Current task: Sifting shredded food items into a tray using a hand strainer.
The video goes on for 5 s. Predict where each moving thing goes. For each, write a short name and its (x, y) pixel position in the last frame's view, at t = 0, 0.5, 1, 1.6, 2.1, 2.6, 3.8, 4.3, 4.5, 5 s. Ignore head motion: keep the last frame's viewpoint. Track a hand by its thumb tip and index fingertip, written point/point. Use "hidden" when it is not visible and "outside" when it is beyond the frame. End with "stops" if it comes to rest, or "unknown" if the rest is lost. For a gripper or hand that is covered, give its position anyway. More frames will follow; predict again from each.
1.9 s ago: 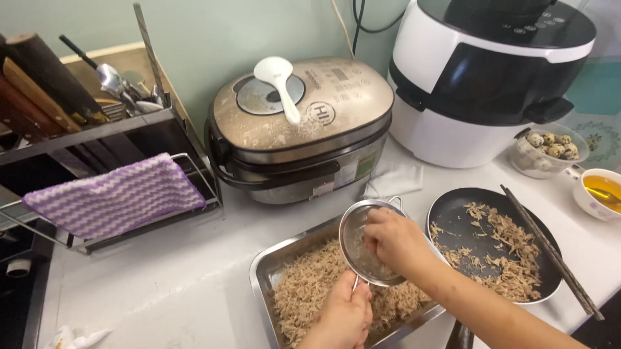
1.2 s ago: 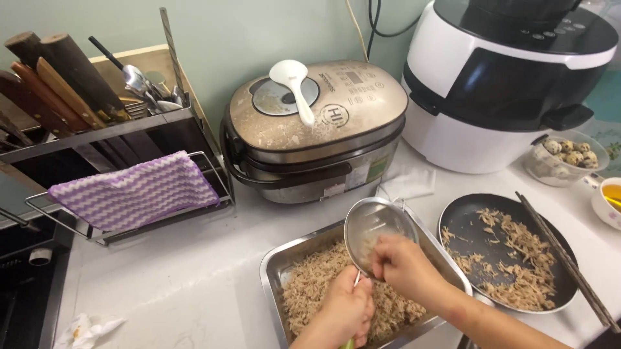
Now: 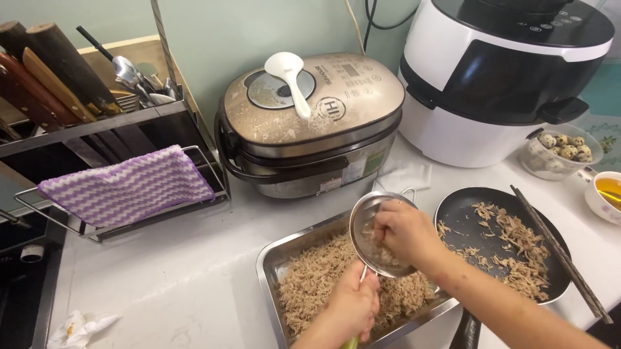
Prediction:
mesh strainer with green handle: (384, 235) (391, 231) (388, 229) (384, 220) (376, 225) (378, 227) (377, 230) (377, 231) (389, 229) (390, 229)
handful of shredded meat: (383, 250) (383, 243) (387, 242) (371, 238) (365, 236) (367, 229) (368, 244) (366, 237) (375, 239) (383, 240)
left hand: (374, 280)/(382, 278) (380, 271)/(382, 279) (376, 271)/(378, 279) (372, 262)/(374, 270) (368, 269)/(374, 275) (370, 270)/(374, 269) (371, 272)/(377, 275) (369, 272)/(375, 267) (383, 272)/(384, 277) (383, 272)/(385, 280)
right hand: (385, 228)/(383, 229) (386, 227)/(387, 230) (385, 213)/(378, 203) (382, 247)/(374, 240) (372, 253)/(371, 251) (378, 252)/(377, 245) (380, 254)/(369, 253) (378, 255)/(376, 255) (380, 219)/(372, 215) (386, 220)/(384, 221)

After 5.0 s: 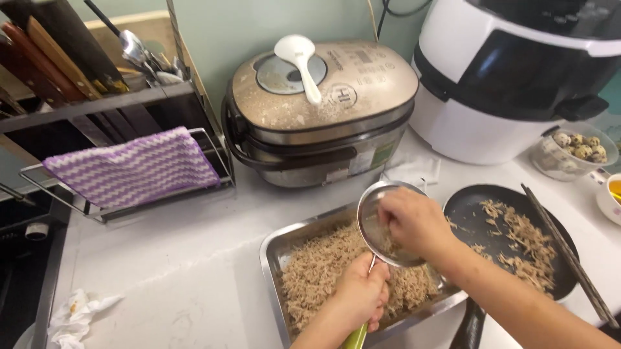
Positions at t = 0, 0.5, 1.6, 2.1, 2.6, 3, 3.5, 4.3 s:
mesh strainer with green handle: (394, 225) (395, 228) (382, 224) (398, 230) (391, 228) (387, 225) (387, 226) (380, 225)
handful of shredded meat: (386, 236) (385, 237) (378, 232) (385, 234) (384, 232) (372, 237) (367, 237) (375, 231)
left hand: (385, 267)/(387, 276) (385, 270)/(389, 285) (370, 269)/(374, 279) (392, 274)/(397, 277) (384, 273)/(389, 282) (376, 273)/(382, 275) (375, 274)/(378, 280) (368, 270)/(374, 278)
right hand: (390, 216)/(388, 216) (390, 218)/(390, 221) (383, 240)/(374, 236) (383, 220)/(379, 214) (381, 224)/(384, 225) (373, 245)/(376, 248) (374, 238)/(376, 245) (392, 212)/(382, 206)

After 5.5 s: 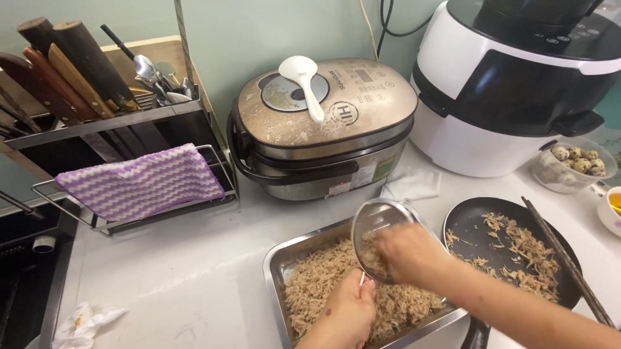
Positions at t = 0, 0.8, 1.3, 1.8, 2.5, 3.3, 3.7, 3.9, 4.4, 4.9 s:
mesh strainer with green handle: (386, 241) (389, 238) (378, 237) (373, 233) (411, 239) (379, 223) (380, 225) (402, 238) (408, 246) (419, 258)
handful of shredded meat: (374, 254) (375, 247) (371, 247) (369, 240) hidden hidden hidden hidden hidden hidden
handful of shredded meat: hidden hidden hidden hidden hidden hidden hidden hidden (468, 253) (481, 255)
left hand: (371, 284)/(373, 289) (384, 283)/(386, 290) (370, 280)/(375, 283) (357, 275)/(358, 284) (363, 276)/(358, 266) (342, 267)/(337, 262) (366, 271)/(370, 266) (383, 280)/(388, 281) (390, 284)/(391, 287) (402, 292)/(408, 302)
right hand: (392, 262)/(386, 244) (378, 261)/(373, 253) (377, 259)/(378, 259) (385, 257)/(374, 253) (414, 260)/(398, 243) (385, 270)/(382, 239) (434, 247)/(427, 241) (502, 239)/(498, 218) (465, 267)/(449, 231) (475, 254)/(468, 252)

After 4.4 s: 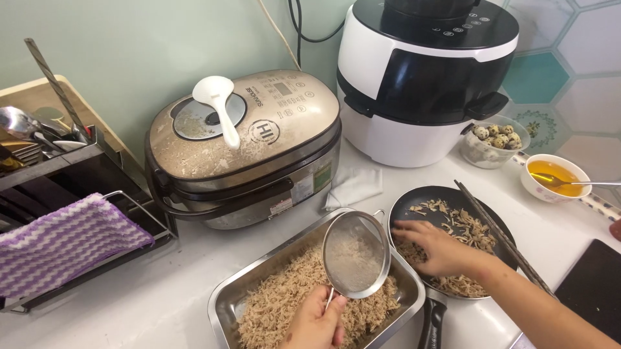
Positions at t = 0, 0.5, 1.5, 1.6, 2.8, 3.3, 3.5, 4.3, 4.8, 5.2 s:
mesh strainer with green handle: (356, 255) (366, 267) (331, 241) (334, 247) (328, 255) (334, 259) (317, 250) (335, 254) (341, 258) (330, 251)
handful of shredded meat: (413, 249) (424, 249) (322, 261) (332, 263) (330, 268) (334, 270) (320, 269) (329, 266) stops
left hand: (343, 300)/(346, 302) (355, 307)/(363, 315) (314, 283)/(325, 294) (321, 290)/(332, 302) (319, 299)/(331, 313) (330, 303)/(341, 313) (309, 293)/(318, 304) (327, 296)/(334, 310) (333, 302)/(340, 313) (320, 295)/(329, 309)
right hand: (413, 263)/(393, 231) (419, 250)/(413, 248) (322, 256)/(313, 252) (322, 246)/(312, 238) (345, 257)/(327, 254) (337, 248)/(329, 249) (335, 259)/(314, 245) (332, 269)/(333, 273) (324, 263)/(327, 264) (325, 257)/(315, 256)

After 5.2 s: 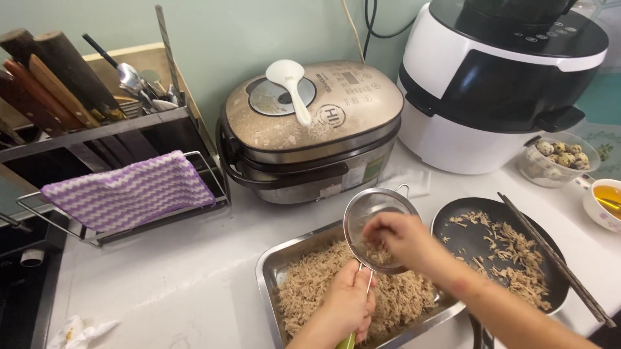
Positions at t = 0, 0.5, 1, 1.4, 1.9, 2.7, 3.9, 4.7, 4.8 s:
mesh strainer with green handle: (381, 232) (388, 233) (392, 241) (383, 239) (371, 221) (376, 234) (374, 235) (382, 234) (382, 239)
handful of shredded meat: (377, 249) (372, 247) (371, 250) (369, 250) (357, 230) (369, 240) (363, 250) (376, 243) (374, 248)
left hand: (366, 269)/(374, 284) (379, 275)/(383, 288) (381, 281)/(385, 294) (369, 276)/(375, 290) (351, 246)/(356, 273) (362, 269)/(368, 286) (361, 270)/(368, 287) (371, 273)/(377, 291) (369, 274)/(375, 291)
right hand: (375, 236)/(366, 234) (370, 247)/(364, 240) (379, 240)/(373, 240) (374, 247)/(367, 247) (360, 250)/(353, 241) (381, 247)/(380, 250) (371, 260)/(363, 254) (386, 238)/(384, 237) (386, 250)/(385, 247)

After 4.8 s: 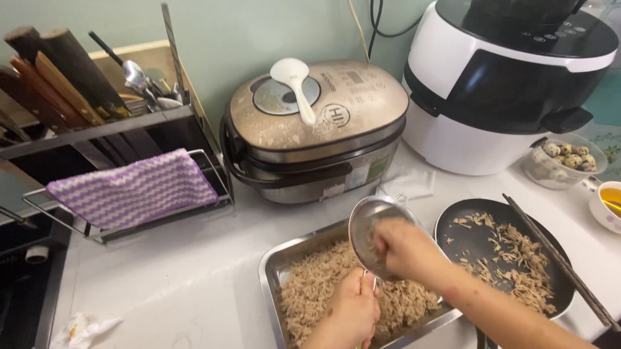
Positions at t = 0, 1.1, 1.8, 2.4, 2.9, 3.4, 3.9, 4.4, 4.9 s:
left hand: (371, 274)/(377, 291) (373, 271)/(378, 290) (365, 270)/(371, 289) (370, 274)/(375, 293) (385, 277)/(388, 295) (381, 283)/(387, 300) (381, 281)/(384, 299) (373, 278)/(378, 295) (366, 274)/(370, 289)
right hand: (388, 250)/(387, 247) (371, 246)/(364, 235) (379, 257)/(369, 257) (386, 228)/(376, 223) (390, 233)/(385, 229) (381, 234)/(383, 234) (379, 248)/(378, 246) (370, 255)/(376, 257) (376, 260)/(379, 261)

